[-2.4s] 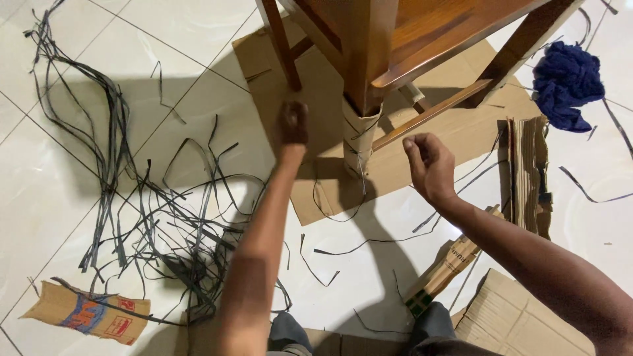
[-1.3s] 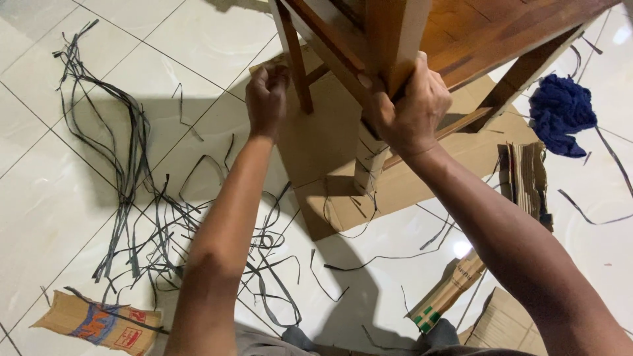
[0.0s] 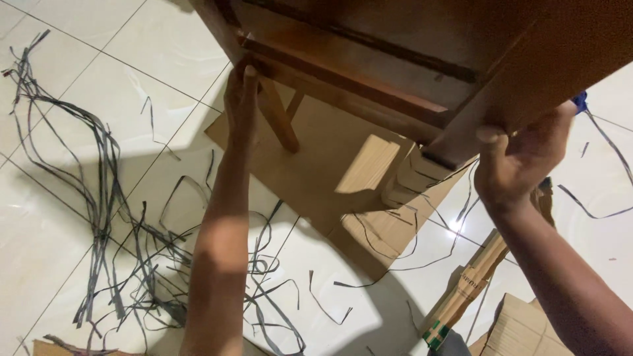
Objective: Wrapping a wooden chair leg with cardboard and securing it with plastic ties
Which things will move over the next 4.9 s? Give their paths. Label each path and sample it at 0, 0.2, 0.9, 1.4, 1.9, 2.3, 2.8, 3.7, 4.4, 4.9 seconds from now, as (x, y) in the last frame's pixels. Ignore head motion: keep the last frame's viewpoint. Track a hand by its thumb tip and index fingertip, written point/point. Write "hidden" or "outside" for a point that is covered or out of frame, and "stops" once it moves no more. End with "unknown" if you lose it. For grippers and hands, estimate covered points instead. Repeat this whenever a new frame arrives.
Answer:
wooden chair: (396, 64) (395, 59) (369, 44) (356, 34) (356, 42) (349, 52) (325, 64) (376, 54) (371, 57) (390, 76)
left hand: (249, 71)/(252, 62) (252, 68)/(258, 63) (260, 84)/(260, 80) (262, 90)/(259, 85) (267, 110)/(253, 136) (284, 135)/(267, 152) (317, 148)/(304, 164) (397, 151)/(389, 146) (266, 90)/(263, 85) (260, 112)/(236, 104)
right hand: (487, 133)/(518, 89) (457, 155)/(512, 118) (468, 94)/(491, 65) (460, 66)/(479, 79) (425, 110)/(475, 80) (437, 87)/(477, 56) (438, 72)/(461, 45) (415, 127)/(466, 77) (396, 105)/(476, 59) (431, 161)/(466, 128)

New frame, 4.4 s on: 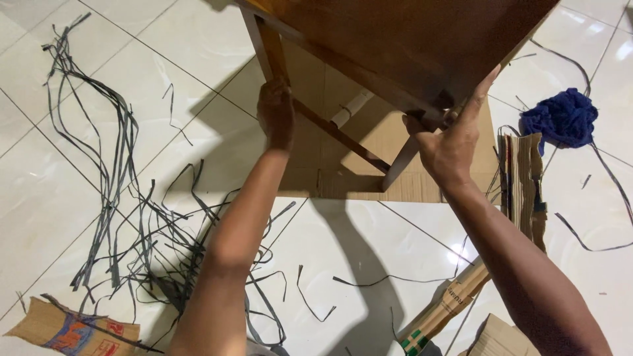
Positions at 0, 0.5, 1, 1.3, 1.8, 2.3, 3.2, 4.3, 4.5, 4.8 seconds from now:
wooden chair: (391, 64) (408, 84) (397, 87) (395, 103) (397, 98) stops
curved cardboard wrapping piece: (527, 188) (527, 188) (527, 188) (527, 188) (573, 195) (571, 199) (481, 266) (596, 274) outside outside
rolled stack of cardboard strips: (515, 188) (515, 188) (528, 191) (530, 191) (533, 192) (526, 193) (462, 291) (478, 311) stops
left hand: (286, 90)/(284, 84) (278, 111)/(256, 101) (286, 113)/(267, 104) (283, 132)/(267, 122) (318, 244)/(316, 233) (402, 244)/(403, 236) (457, 283)/(434, 274) (449, 280)/(449, 227) (460, 241)/(459, 192) (480, 210)/(465, 182)
right hand: (412, 113)/(493, 73) (441, 170)/(478, 141) (475, 143)/(500, 109) (513, 161)/(532, 137) (525, 254)/(526, 244) (516, 252)/(514, 250) (452, 316)/(466, 288) (493, 250)/(494, 236) (498, 230)/(497, 210) (496, 200)/(493, 182)

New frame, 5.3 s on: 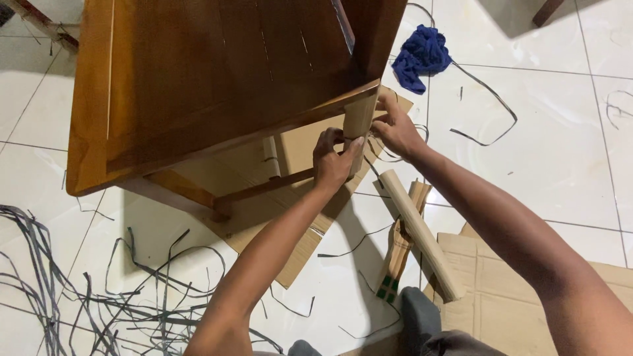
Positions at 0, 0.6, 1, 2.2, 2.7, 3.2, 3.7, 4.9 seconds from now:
curved cardboard wrapping piece: (358, 124) (358, 120) (349, 119) (270, 179) (272, 187) (269, 195) (282, 207) (282, 207)
left hand: (362, 139)/(344, 136) (367, 144)/(345, 113) (363, 145)/(345, 116) (293, 179)/(277, 160) (290, 188)/(276, 174) (294, 219)/(271, 188) (239, 277)/(236, 262) (161, 328)/(163, 328)
right hand: (374, 130)/(368, 102) (344, 138)/(341, 111) (323, 127)/(340, 110) (243, 184)/(269, 152) (259, 202)/(281, 162) (289, 223)/(306, 171) (314, 252)/(317, 241) (279, 288)/(277, 285)

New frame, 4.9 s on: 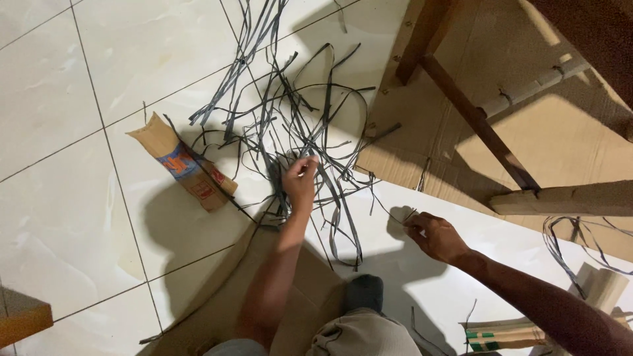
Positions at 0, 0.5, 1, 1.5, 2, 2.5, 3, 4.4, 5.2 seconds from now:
curved cardboard wrapping piece: (564, 200) (564, 200) (564, 200) (564, 200) (564, 200) (564, 200) (564, 200) (564, 200) (607, 188)
black plastic tie: hidden hidden hidden (326, 151) (351, 163) (398, 188) (382, 191) (477, 198) (607, 211)
left hand: (318, 161)/(318, 162) (274, 150)/(278, 147) (318, 165)/(321, 156) (329, 145)/(328, 146) (343, 145)/(339, 146) (398, 171)/(394, 173) (384, 174)/(378, 174) (459, 183)/(465, 144) outside/(632, 172)
right hand: (410, 231)/(408, 226) (409, 227)/(408, 225) (413, 231)/(413, 230) (424, 236)/(424, 237) (413, 205)/(409, 205) (399, 193)/(399, 194) (420, 189)/(417, 195) (492, 221)/(488, 227) (586, 217)/(612, 190)

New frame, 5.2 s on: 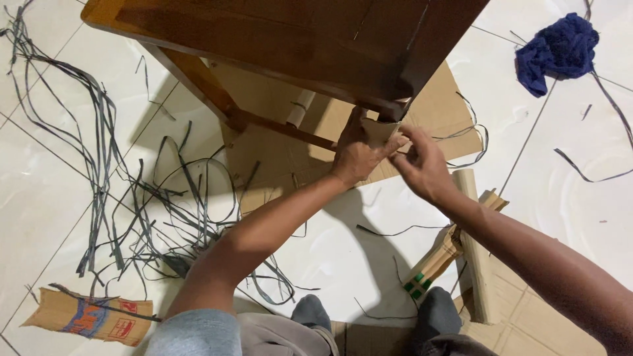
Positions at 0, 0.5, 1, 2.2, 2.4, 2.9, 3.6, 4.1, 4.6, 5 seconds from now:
curved cardboard wrapping piece: (379, 133) (390, 127) (388, 127) (393, 129) (394, 127) (384, 132) (377, 139) (379, 136) (385, 123) (376, 121)
black plastic tie: (398, 146) (407, 135) (410, 145) (411, 125) (406, 125) (394, 127) (375, 126) (373, 137) stops
left hand: (407, 139)/(387, 114) (424, 136)/(407, 116) (379, 121)/(400, 116) (415, 140)/(412, 127) (390, 155)/(388, 159) (381, 147)/(383, 125) (368, 133)/(362, 121) (374, 143)/(373, 140) (376, 154)/(375, 156) (384, 159)/(383, 159)
right hand: (394, 157)/(397, 129) (384, 147)/(400, 146) (422, 145)/(428, 117) (406, 128)/(403, 108) (389, 139)/(403, 101) (379, 135)/(388, 116) (379, 138)/(387, 120) (376, 137)/(385, 116) (375, 131)/(396, 111) (370, 129)/(390, 119)

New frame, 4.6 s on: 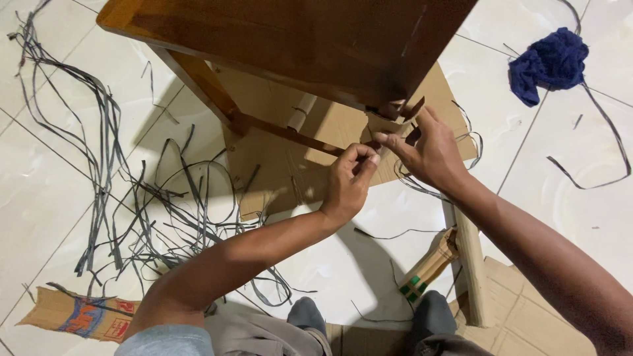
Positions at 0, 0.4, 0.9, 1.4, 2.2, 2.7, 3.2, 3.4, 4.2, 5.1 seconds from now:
left hand: (377, 159)/(376, 161) (385, 163)/(384, 163) (388, 161)/(387, 162) (384, 155)/(383, 156) (389, 168)/(391, 164) (391, 164)/(393, 163) (385, 159)/(385, 150) (388, 160)/(382, 152) (386, 158)/(385, 158) (379, 156)/(382, 157)
right hand: (376, 136)/(397, 117) (372, 134)/(391, 125) (400, 152)/(400, 152) (389, 178)/(391, 181) (399, 152)/(396, 152) (385, 146)/(386, 154) (401, 161)/(402, 169) (402, 162)/(403, 169) (397, 170)/(400, 174) (389, 156)/(390, 149)

